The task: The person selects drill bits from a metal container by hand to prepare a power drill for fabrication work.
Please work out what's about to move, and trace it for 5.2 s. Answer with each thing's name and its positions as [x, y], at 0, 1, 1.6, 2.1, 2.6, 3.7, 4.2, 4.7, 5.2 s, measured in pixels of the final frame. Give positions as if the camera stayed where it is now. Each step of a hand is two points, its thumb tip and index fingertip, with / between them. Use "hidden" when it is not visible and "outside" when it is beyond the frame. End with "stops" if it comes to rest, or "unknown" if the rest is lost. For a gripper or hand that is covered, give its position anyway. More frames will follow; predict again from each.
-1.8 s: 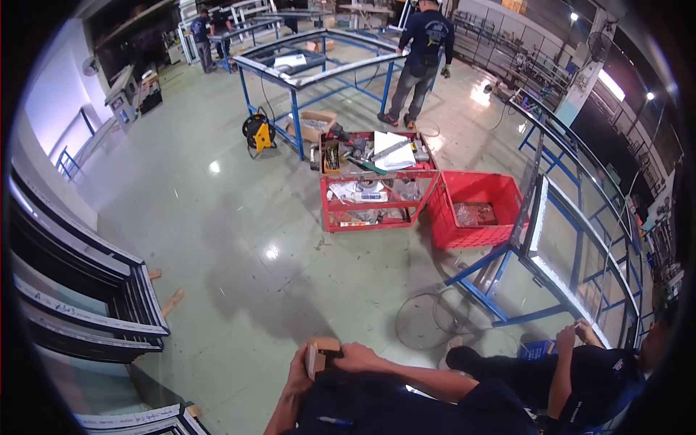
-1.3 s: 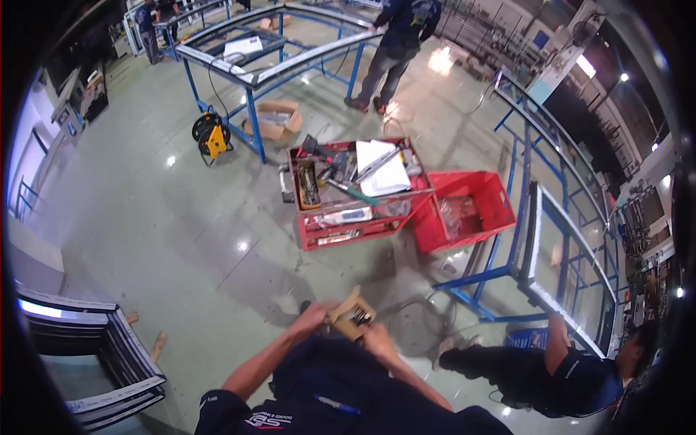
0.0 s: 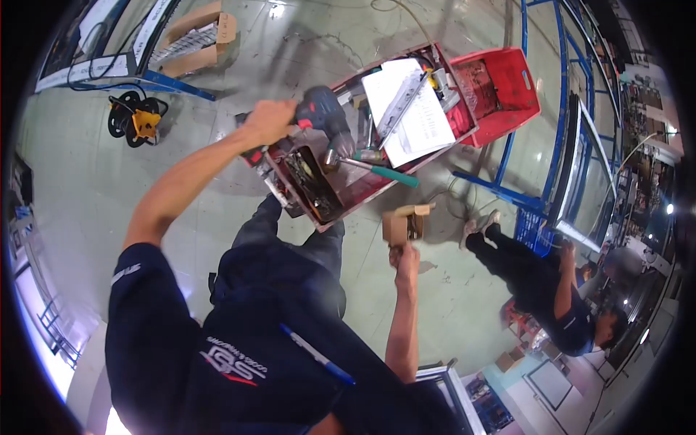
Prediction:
small cardboard box of screws: [407, 224] [343, 118] stops
black Bosch cordless drill: [319, 114] [367, 242] [330, 339] [331, 324] [331, 309] [391, 204] [396, 170] [384, 185] [383, 187]
left hand: [290, 129]/[288, 109] [333, 292]/[334, 252] [290, 213]/[287, 196] [291, 203]/[301, 174] [296, 238]/[302, 228] [282, 264]/[272, 259] [315, 273]/[306, 273] [284, 283]/[278, 270] [255, 283]/[250, 268]
right hand: [404, 239]/[394, 248] [338, 261]/[334, 227] [315, 340]/[316, 341] [284, 317]/[286, 317] [311, 316]/[319, 315] [367, 207]/[375, 200] [377, 162]/[385, 159] [364, 184]/[372, 182] [311, 208]/[343, 179]

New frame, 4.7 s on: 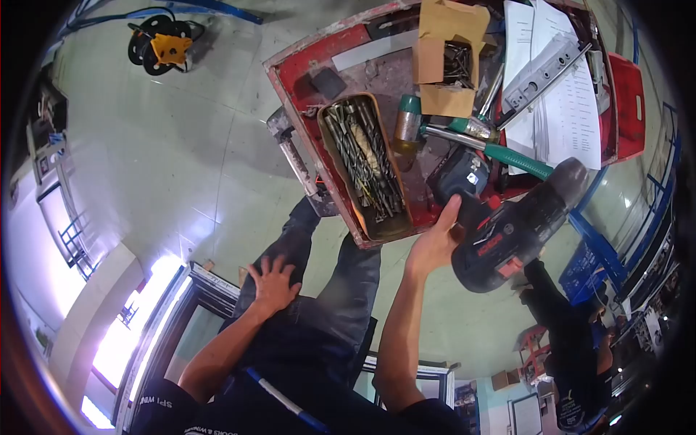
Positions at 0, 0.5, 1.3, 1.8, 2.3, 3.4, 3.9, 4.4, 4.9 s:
orange metal tin of drill bits: [365, 165] [365, 165] [365, 165] [365, 165] [365, 165] [365, 165] [363, 164] [360, 199] [291, 246]
left hand: [295, 288]/[291, 267] [254, 281]/[253, 258] [274, 305]/[271, 299] [300, 283]/[303, 270] [304, 277]/[310, 259] [281, 296]/[275, 293] [273, 222]/[271, 214] [296, 199]/[315, 192] [270, 209]/[305, 213]
right hand: [462, 203]/[474, 200] [352, 217]/[427, 181] [371, 228]/[396, 216] [362, 219]/[373, 211] [381, 233]/[390, 224] [368, 214]/[380, 213] [346, 221]/[409, 194] [346, 267]/[403, 228] [316, 303]/[340, 260]

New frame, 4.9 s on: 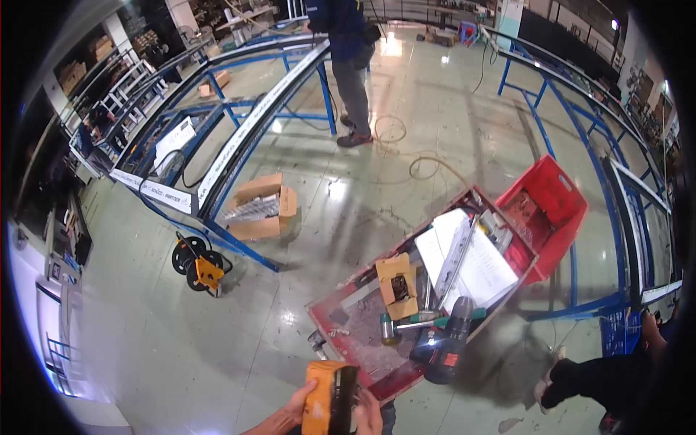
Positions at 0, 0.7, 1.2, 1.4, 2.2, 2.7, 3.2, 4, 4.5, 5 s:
orange metal tin of drill bits: [331, 399] [337, 383] [325, 382] [323, 384] [319, 380] [320, 377] [315, 376] [315, 386] stops
thin gold drill bit: hidden hidden [353, 402] [355, 401] [339, 397] [333, 400] [328, 403] [326, 416] [325, 414] hidden
left hand: [315, 381]/[337, 385] [314, 343]/[350, 348] [297, 349]/[335, 354] [300, 355]/[333, 357] [292, 353]/[324, 352] [291, 352]/[319, 348] [291, 354]/[322, 348] [290, 363]/[321, 358] stops
right hand: [351, 406]/[362, 389] [372, 386]/[371, 374] [347, 404]/[362, 393] [353, 405]/[366, 396] [349, 413]/[353, 406] [352, 415]/[351, 404] [357, 416]/[360, 403] [344, 417]/[347, 408] [342, 417]/[343, 409] [341, 410]/[343, 405]

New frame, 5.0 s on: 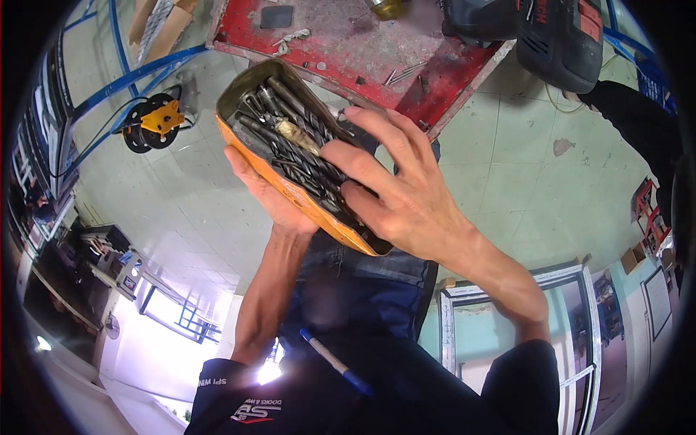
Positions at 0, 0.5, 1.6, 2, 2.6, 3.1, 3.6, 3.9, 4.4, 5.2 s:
orange metal tin of drill bits: [304, 156] [313, 144] [345, 32] [351, 43] [339, 41] stops
short dark steel bit: hidden [364, 207] [431, 9] [450, 30] hidden hidden hidden hidden hidden hidden
left hand: [224, 154]/[271, 106] [243, 122]/[310, 68] [320, 26]/[334, 18] [337, 59]/[327, 34] [222, 75]/[215, 49] [346, 220]/[346, 201] [364, 235]/[360, 218] [374, 235]/[371, 219] [378, 232]/[374, 217] [371, 229]/[368, 212]
right hand: [360, 199]/[357, 188] [396, 217]/[394, 201] [454, 27]/[419, 44] [466, 54]/[445, 68] [393, 75]/[395, 58] [358, 60]/[358, 53] [401, 87]/[406, 83] [343, 41]/[336, 26] [361, 71]/[353, 58] [310, 26]/[305, 16]

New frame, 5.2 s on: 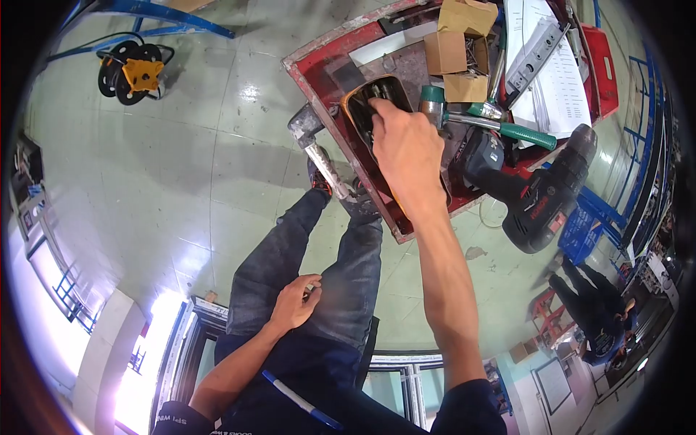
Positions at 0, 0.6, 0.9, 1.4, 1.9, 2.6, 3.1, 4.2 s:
left hand: [318, 292]/[318, 277] [314, 289]/[314, 274] [313, 286]/[313, 271] [311, 284]/[311, 270] [334, 271]/[341, 257] [328, 249]/[334, 230] [353, 98]/[352, 82] [364, 99]/[350, 97]
right hand: [384, 120]/[381, 105] [391, 148]/[399, 146] [422, 185]/[424, 185] [417, 200]/[421, 193] [416, 202]/[420, 188] [389, 152]/[399, 141] [421, 200]/[455, 182] [397, 173]/[391, 153]

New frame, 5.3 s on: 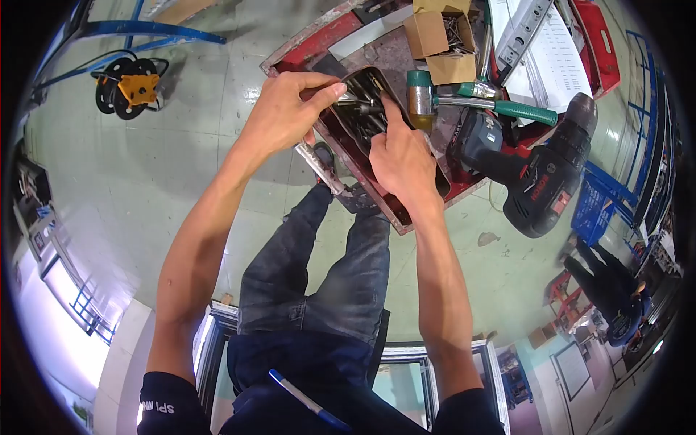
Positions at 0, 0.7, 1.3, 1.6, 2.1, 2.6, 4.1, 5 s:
orange metal tin of drill bits: [383, 130] [383, 130] [383, 130] [383, 130] [383, 130] [383, 130] [386, 147] [395, 148]
left hand: [344, 88]/[337, 87] [372, 146]/[375, 121] [370, 152]/[385, 123] [373, 181]/[380, 139] [365, 197]/[377, 151] [360, 202]/[387, 162] [365, 196]/[385, 160] [379, 120]/[359, 62]
right hand: [383, 138]/[392, 98] [395, 158]/[400, 127] [397, 173]/[396, 136] [402, 169]/[405, 136] [392, 194]/[392, 164] [395, 185]/[399, 154] [403, 217]/[420, 199] [426, 211]/[424, 232]

